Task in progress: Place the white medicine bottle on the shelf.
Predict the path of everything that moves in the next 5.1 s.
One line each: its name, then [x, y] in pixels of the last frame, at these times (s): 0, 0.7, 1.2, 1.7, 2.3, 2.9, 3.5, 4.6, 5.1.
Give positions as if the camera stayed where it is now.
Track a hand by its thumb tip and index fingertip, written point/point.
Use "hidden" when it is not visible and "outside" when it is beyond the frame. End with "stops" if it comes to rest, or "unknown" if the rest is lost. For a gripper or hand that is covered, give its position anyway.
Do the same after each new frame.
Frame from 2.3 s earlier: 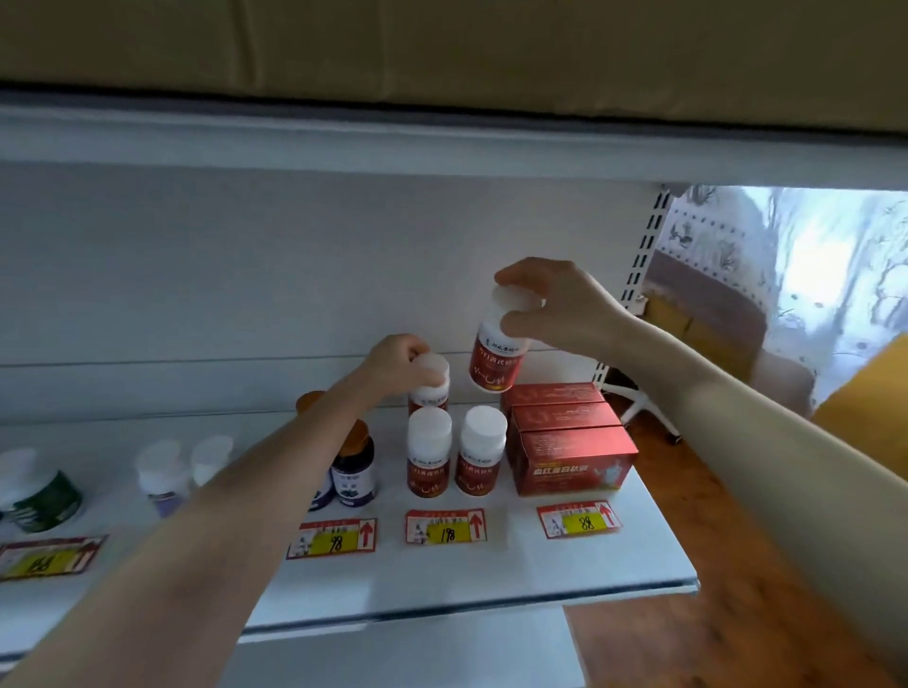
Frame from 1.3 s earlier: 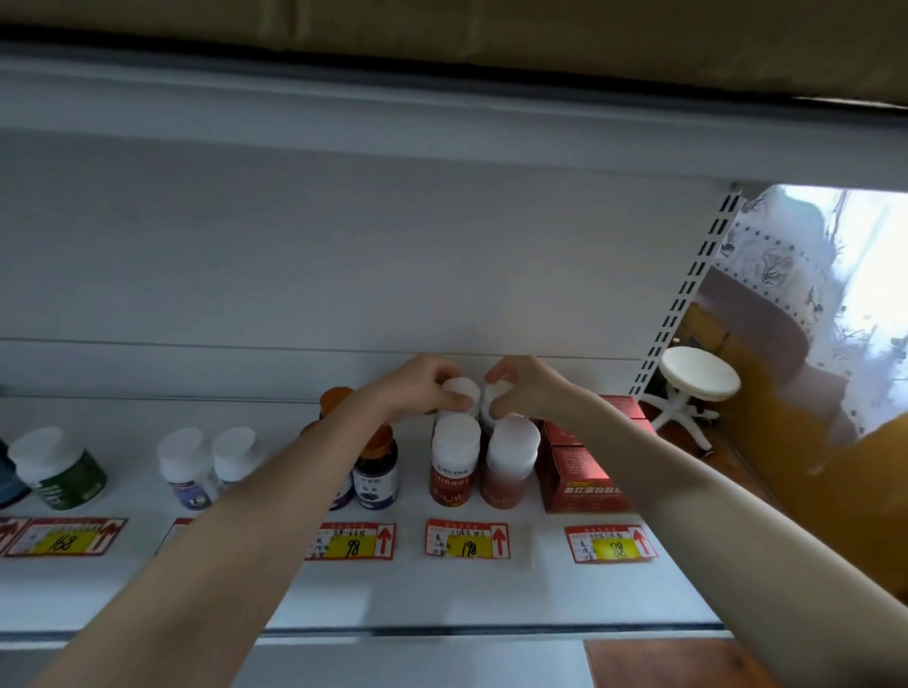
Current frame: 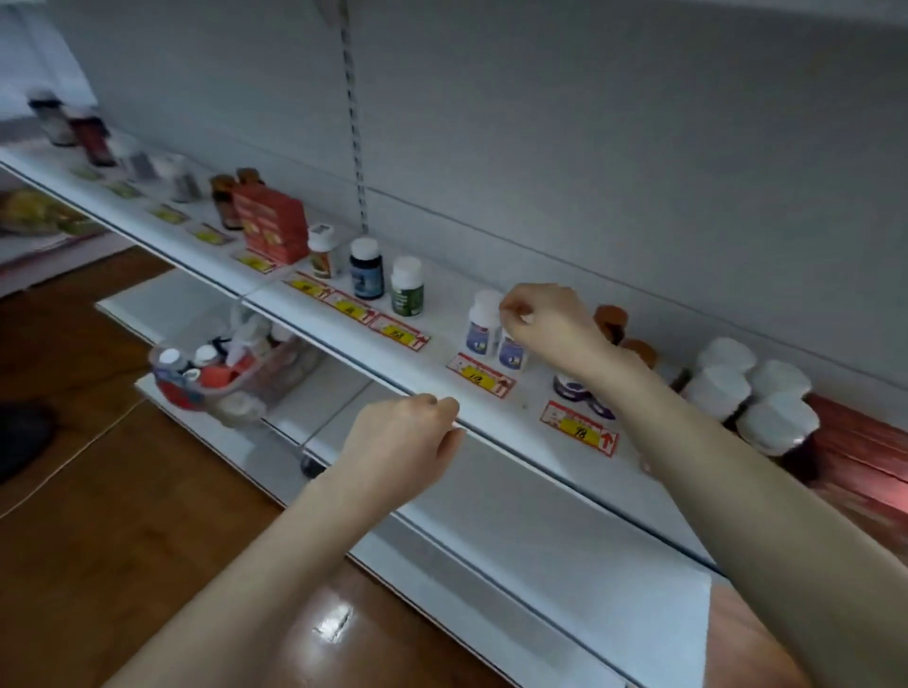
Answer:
white bottle with blue label: hidden [239, 348] [239, 348] [239, 348] [239, 347] [208, 336] [90, 262] outside outside
white bottle with blue label: hidden [246, 337] [246, 337] [246, 337] [247, 337] [218, 341] [107, 266] [33, 228] [30, 223]
left hand: [459, 421]/[442, 420] [37, 443]/[35, 425] [26, 320]/[22, 322] [76, 308]/[88, 311] [215, 343]/[224, 338] [200, 325]/[213, 311] [78, 239]/[101, 238] outside/[12, 180] outside/[15, 184]
right hand: [507, 310]/[502, 316] [109, 303]/[122, 310] [122, 261]/[131, 264] [174, 331]/[179, 338] [232, 335]/[263, 324] [214, 331]/[237, 322] [122, 243]/[112, 242] [31, 194]/[57, 203] [39, 187]/[40, 191]

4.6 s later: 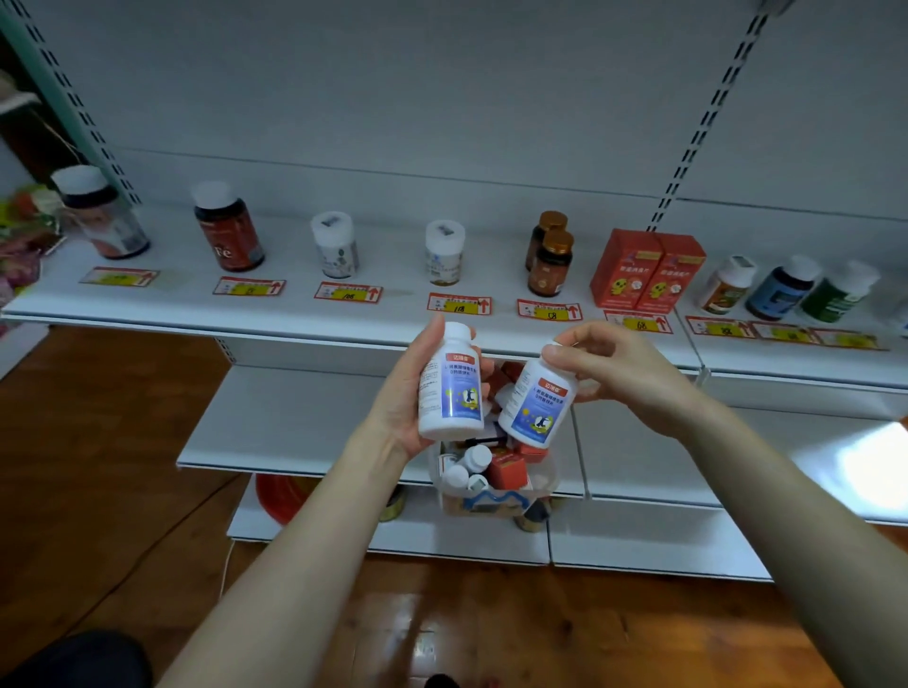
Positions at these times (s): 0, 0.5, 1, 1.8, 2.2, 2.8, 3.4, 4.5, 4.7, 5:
white bottle with blue label: [451, 383] [483, 379] [752, 373] outside outside outside stops
white bottle with blue label: [541, 397] [591, 392] [850, 419] outside outside outside outside stops
left hand: [449, 313]/[482, 340] [487, 326]/[513, 344] [787, 330]/[793, 321] outside outside outside outside/[907, 222] outside outside [876, 437]/[848, 451]
right hand: [541, 349]/[544, 347] [584, 334]/[573, 340] [866, 375]/[861, 359] outside outside outside outside outside outside [811, 285]/[790, 291]

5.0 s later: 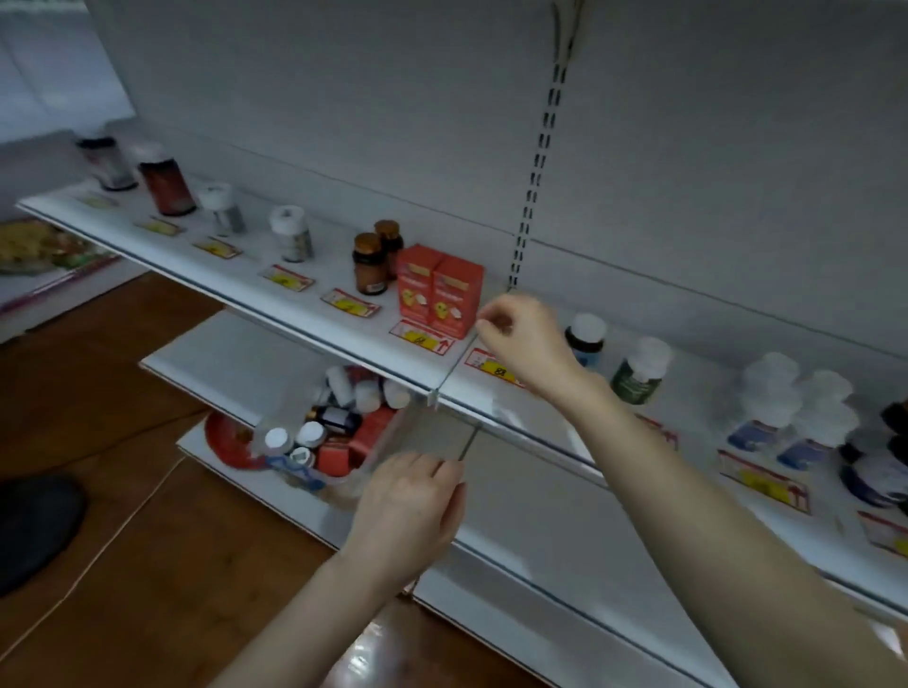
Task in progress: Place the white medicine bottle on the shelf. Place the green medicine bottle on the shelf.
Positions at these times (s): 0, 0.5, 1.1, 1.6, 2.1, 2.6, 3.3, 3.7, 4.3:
white bottle with green label: [277, 443] [277, 443] [277, 443] [272, 429] [268, 414] [170, 363] [153, 324] [136, 309] [154, 317]
white bottle with green label: [309, 436] [309, 436] [309, 436] [314, 435] [309, 411] [226, 380] [189, 364] [183, 335] [197, 357]
left hand: [458, 483]/[449, 495] [149, 508]/[147, 526] [217, 460]/[211, 437] [296, 444]/[292, 431] [267, 404]/[277, 394] [183, 320]/[195, 342] [165, 293]/[164, 303] [146, 271]/[148, 283] [164, 279]/[172, 286]
right hand: [480, 318]/[474, 322] [251, 405]/[256, 405] [304, 410]/[314, 402] [308, 445]/[320, 423] [305, 416]/[324, 401] [245, 352]/[257, 355] [214, 375]/[202, 349] [201, 333]/[213, 314] [208, 343]/[235, 322]

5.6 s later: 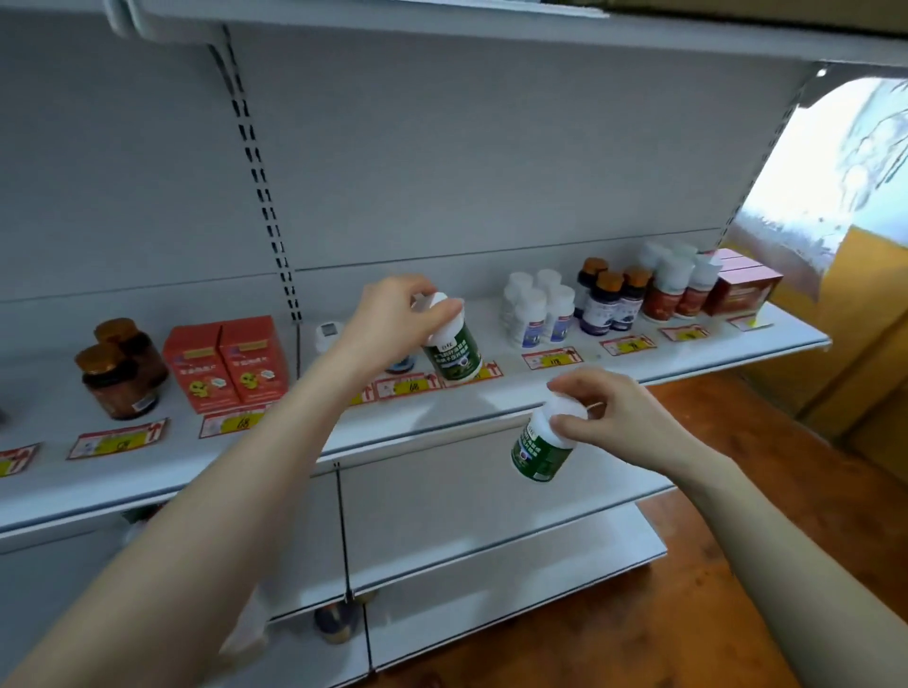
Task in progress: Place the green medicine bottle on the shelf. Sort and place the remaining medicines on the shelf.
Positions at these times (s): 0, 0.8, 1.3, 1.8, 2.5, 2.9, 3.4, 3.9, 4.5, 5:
white bottle with green label: [448, 340] [449, 284] [434, 307] [433, 308] [435, 308] [436, 307] [440, 300] stops
white bottle with green label: [548, 438] [493, 318] [484, 325] stops
left hand: [459, 296]/[443, 300] [465, 264]/[448, 254] [452, 291]/[441, 286] [449, 291]/[442, 286] [450, 291]/[444, 285] [451, 290]/[445, 284] [442, 261]/[422, 264] [376, 418]/[363, 438] outside outside
right hand: [549, 419]/[539, 389] [492, 301]/[485, 283] [482, 310]/[472, 298] [480, 312]/[466, 297] [476, 313]/[460, 297] [475, 315]/[461, 298] [476, 285]/[467, 283] [356, 290]/[348, 296] [6, 631]/[25, 634] [76, 584]/[92, 583]

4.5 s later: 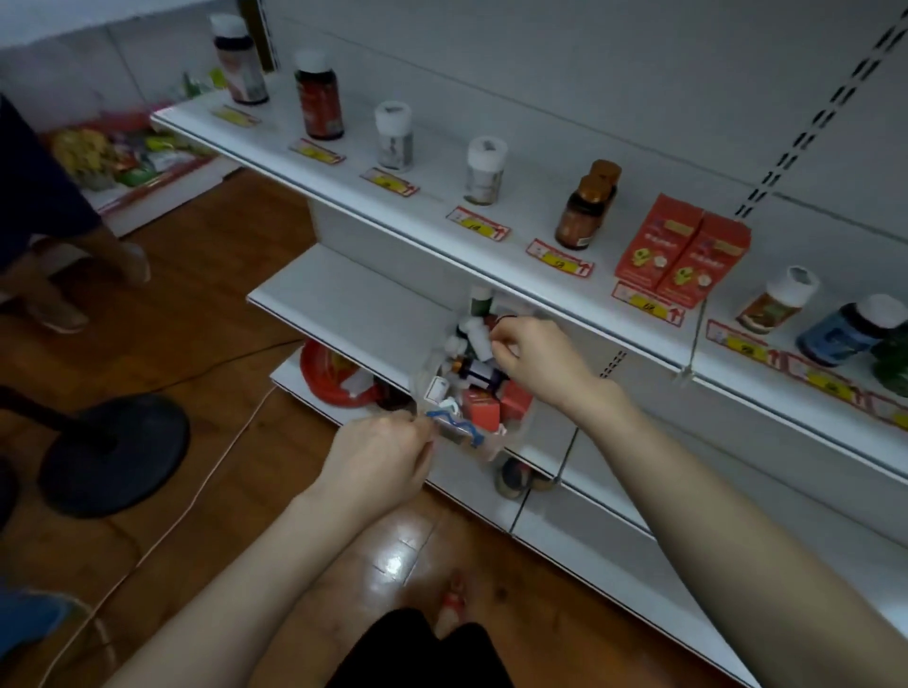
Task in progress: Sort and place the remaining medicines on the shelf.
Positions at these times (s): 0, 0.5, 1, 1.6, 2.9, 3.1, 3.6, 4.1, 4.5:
white bottle with red label: hidden [497, 320] [497, 320] [509, 335] [433, 270] [429, 244] [471, 216] [736, 324] outside
white bottle with red label: hidden [525, 329] [525, 329] [525, 329] [444, 354] [429, 345] [433, 337] [732, 526] outside
left hand: [424, 455]/[414, 456] [396, 356]/[385, 358] [426, 344]/[424, 340] [501, 359]/[518, 354] [466, 228]/[462, 222] [460, 186]/[459, 198] [503, 143]/[502, 161] [842, 252]/[809, 262] outside
right hand: [496, 340]/[495, 349] [487, 336]/[489, 342] [501, 389]/[508, 397] [542, 374]/[561, 350] [456, 344]/[489, 335] [449, 341]/[480, 321] [478, 316]/[493, 302] [818, 499]/[783, 453] outside

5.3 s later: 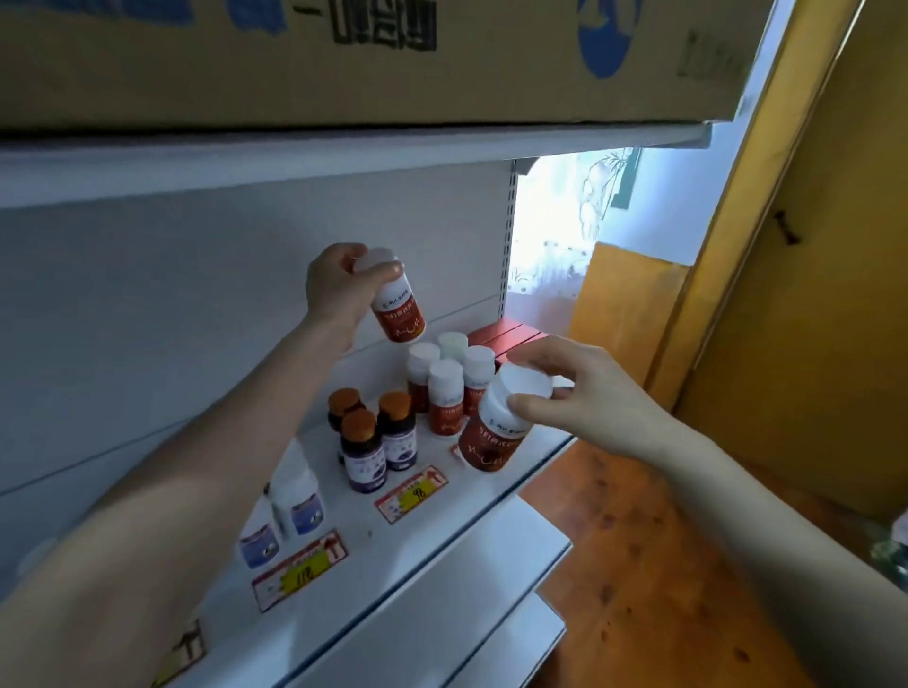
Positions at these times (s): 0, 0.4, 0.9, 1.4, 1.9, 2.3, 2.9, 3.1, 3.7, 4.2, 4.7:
white bottle with red label: [392, 296] [392, 305] [391, 334] [391, 350] [394, 350] [399, 346] [397, 351] [397, 351] hidden hidden hidden
white bottle with red label: [501, 418] [533, 297] [517, 253] [472, 280] [450, 305] [443, 323] [456, 314] hidden hidden hidden hidden
left hand: [396, 262]/[370, 251] [410, 279]/[378, 264] [409, 316]/[396, 305] [411, 341]/[400, 337] [397, 329]/[381, 323] [400, 336]/[389, 334] [444, 345]/[430, 345] [436, 395]/[427, 415] unknown
right hand: [504, 392]/[498, 353] [522, 285]/[519, 258] [490, 255]/[485, 233] [446, 275]/[441, 261] [425, 309]/[417, 298] [423, 335]/[417, 323] [414, 297]/[412, 304] [366, 311]/[362, 317] outside unknown

